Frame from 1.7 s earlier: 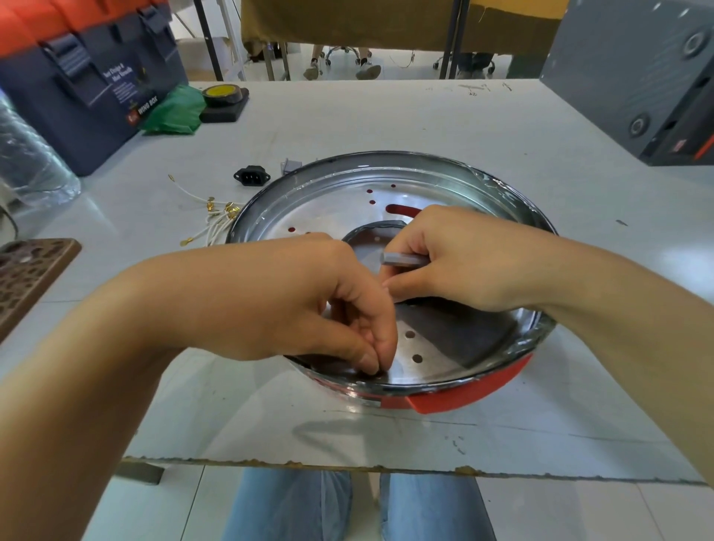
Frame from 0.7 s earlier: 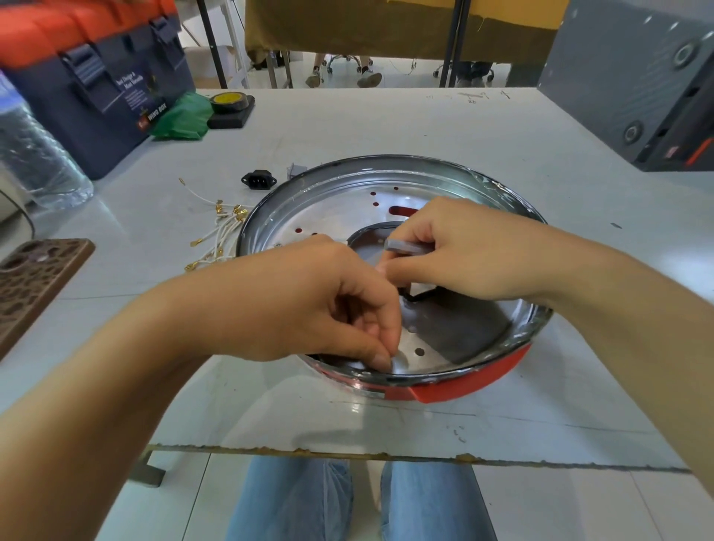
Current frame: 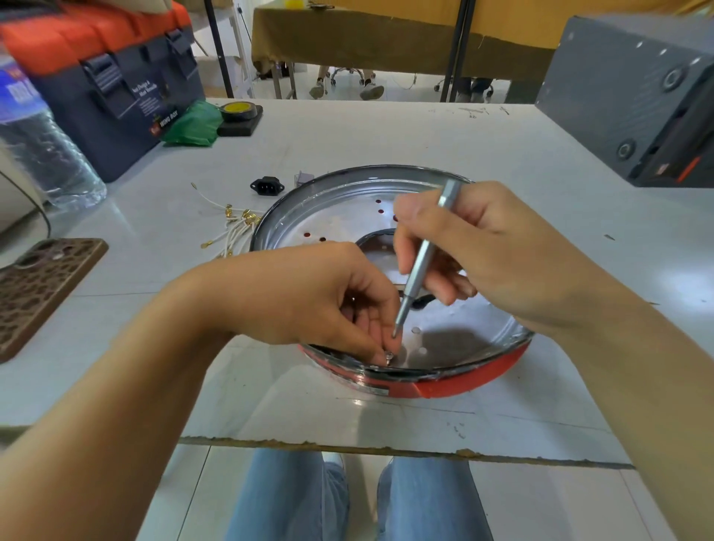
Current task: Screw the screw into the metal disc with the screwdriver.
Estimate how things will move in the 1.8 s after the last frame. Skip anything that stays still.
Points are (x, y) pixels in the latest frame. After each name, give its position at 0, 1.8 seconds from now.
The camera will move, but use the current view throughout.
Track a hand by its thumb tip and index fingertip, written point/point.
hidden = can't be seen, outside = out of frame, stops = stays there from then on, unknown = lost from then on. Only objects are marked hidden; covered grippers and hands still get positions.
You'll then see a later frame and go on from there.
slim silver screwdriver: (424, 259) (400, 299)
right hand: (384, 190)/(403, 275) (361, 316)/(362, 302)

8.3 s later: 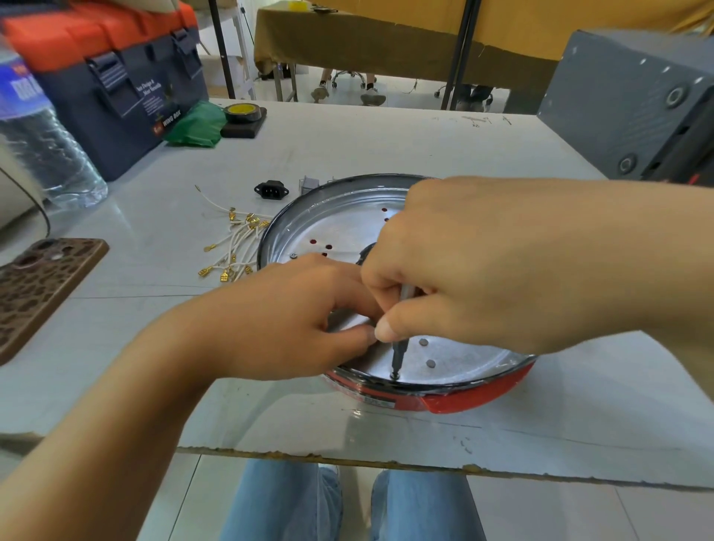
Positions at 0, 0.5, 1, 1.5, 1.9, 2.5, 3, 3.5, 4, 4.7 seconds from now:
perforated metal disc: (399, 279) (402, 278) (402, 278) (408, 279) (410, 279) (411, 278) (411, 277) (414, 272) (419, 271) (423, 302)
red plastic cooker base: (427, 402) (427, 402) (427, 402) (427, 402) (427, 402) (427, 402) (427, 402) (419, 393) (380, 384) (340, 411)
slim silver screwdriver: hidden hidden (405, 310) (407, 307) (479, 197) (436, 250) (424, 254) (416, 248) (410, 235) (417, 262)
small silver screw: hidden hidden (394, 377) (394, 378) (395, 375) (395, 375) (395, 375) hidden hidden (300, 266)
left hand: (390, 329)/(387, 365) (389, 333)/(405, 358) (386, 330)/(378, 368) (384, 331)/(381, 370) (382, 326)/(417, 325) (367, 293)/(380, 294) (365, 294)/(378, 294) (345, 267)/(353, 236) (300, 231)/(302, 232) (301, 202)/(331, 232)

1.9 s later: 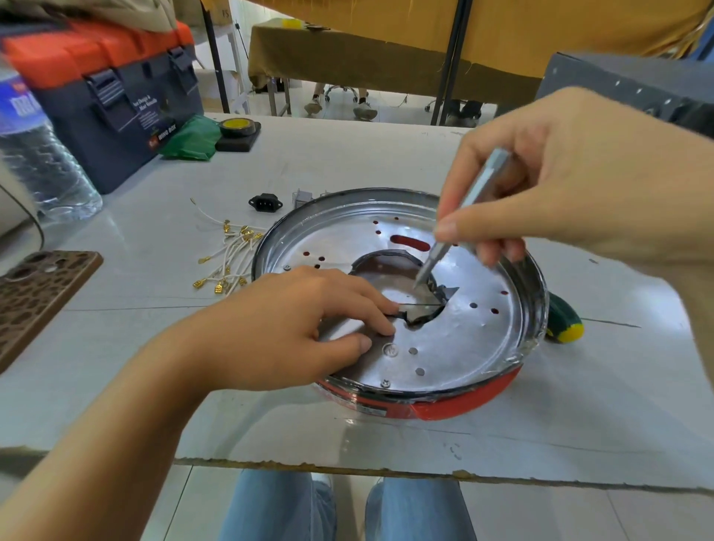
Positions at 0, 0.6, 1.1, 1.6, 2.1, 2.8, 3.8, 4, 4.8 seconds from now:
perforated metal disc: (399, 290) (401, 288) (401, 288) (404, 283) (408, 282) (413, 312) (423, 294) (422, 295) (416, 285)
red plastic cooker base: (422, 408) (422, 408) (422, 408) (409, 400) (371, 392) (333, 419) (374, 399) (373, 401) (373, 392)
slim silver screwdriver: (461, 214) (424, 262) (413, 266) (406, 260) (399, 247) (407, 273) (415, 268) (412, 269) (411, 257)
small silver screw: (385, 384) (385, 384) (385, 384) hidden hidden (294, 278) (317, 255) (318, 254) (317, 239)
left hand: (373, 335)/(407, 334) (359, 304)/(371, 305) (357, 304)/(369, 304) (337, 279)/(345, 249) (294, 244)/(296, 245) (295, 216)/(323, 244) (301, 251)/(311, 227) (302, 238)/(311, 230) (245, 301)/(248, 293)
right hand: (426, 245)/(430, 229) (400, 287)/(401, 313) (394, 313)/(398, 318) (394, 308)/(404, 313) (374, 286)/(378, 290) (383, 327)/(362, 303) (392, 310)/(399, 317) (388, 311)/(395, 318) (382, 299)/(385, 300)

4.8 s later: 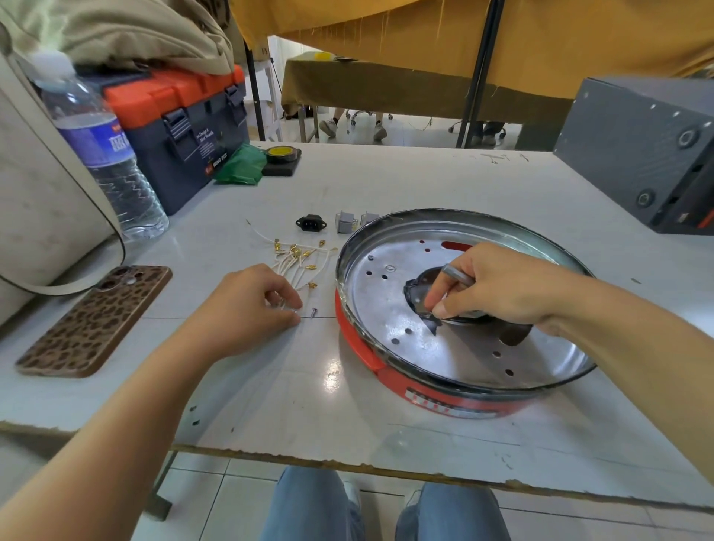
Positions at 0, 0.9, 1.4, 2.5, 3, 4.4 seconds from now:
perforated metal disc: (463, 301) (465, 307) (469, 306) (468, 306) (467, 307) (482, 303)
slim silver screwdriver: (457, 274) (453, 284) (454, 286) (454, 284) (452, 284) (446, 294)
small silver screw: hidden (424, 317) hidden (412, 368) (416, 372) (410, 366)
left hand: (299, 313)/(302, 306) (418, 317)/(426, 325) (407, 340)/(418, 341) (416, 360)/(421, 363) (420, 370)/(424, 366) (415, 365)/(420, 360)
right hand: (429, 314)/(433, 315) (427, 313)/(428, 319) (423, 311)/(428, 317) (428, 311)/(430, 317) (428, 310)/(430, 315) (420, 233)/(436, 304)

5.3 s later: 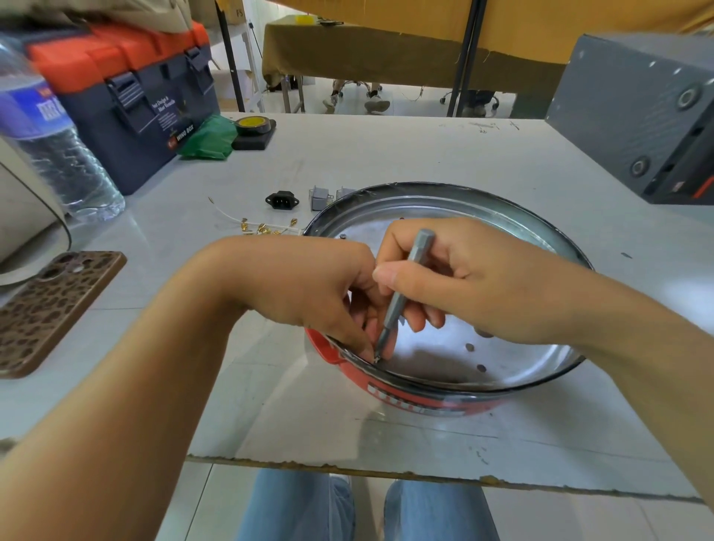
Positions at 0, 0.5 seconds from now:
left hand: (382, 356)/(389, 345) (372, 333)/(389, 337)
right hand: (369, 272)/(386, 297) (378, 319)/(378, 310)

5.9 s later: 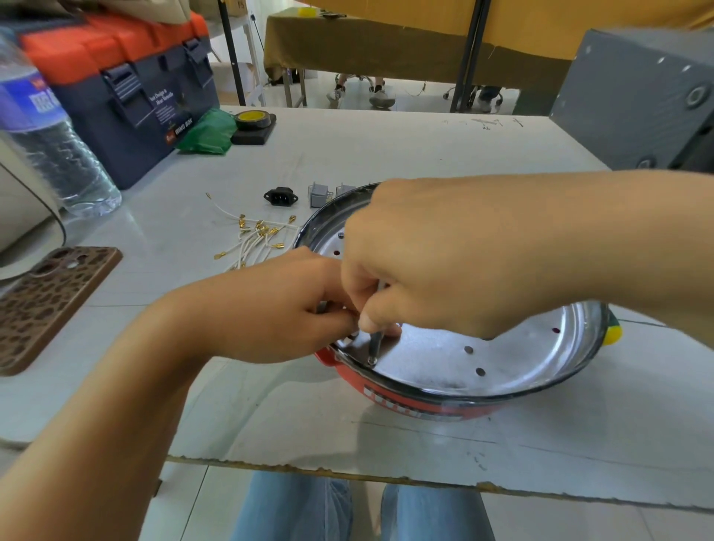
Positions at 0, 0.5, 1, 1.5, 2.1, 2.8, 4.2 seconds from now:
perforated metal disc: (450, 290) (450, 290) (451, 289) (451, 291) (453, 295) (446, 290) (432, 294)
slim silver screwdriver: hidden hidden hidden (381, 312) (401, 254) (433, 270) (410, 260)
small silver screw: hidden hidden hidden (371, 363) (371, 362) (371, 362) (314, 312)
left hand: (367, 316)/(395, 355) (365, 317)/(376, 356) (361, 314)/(382, 325) (374, 315)/(417, 352) (374, 305)/(406, 306) (243, 268)/(261, 260) (270, 266)/(280, 274)

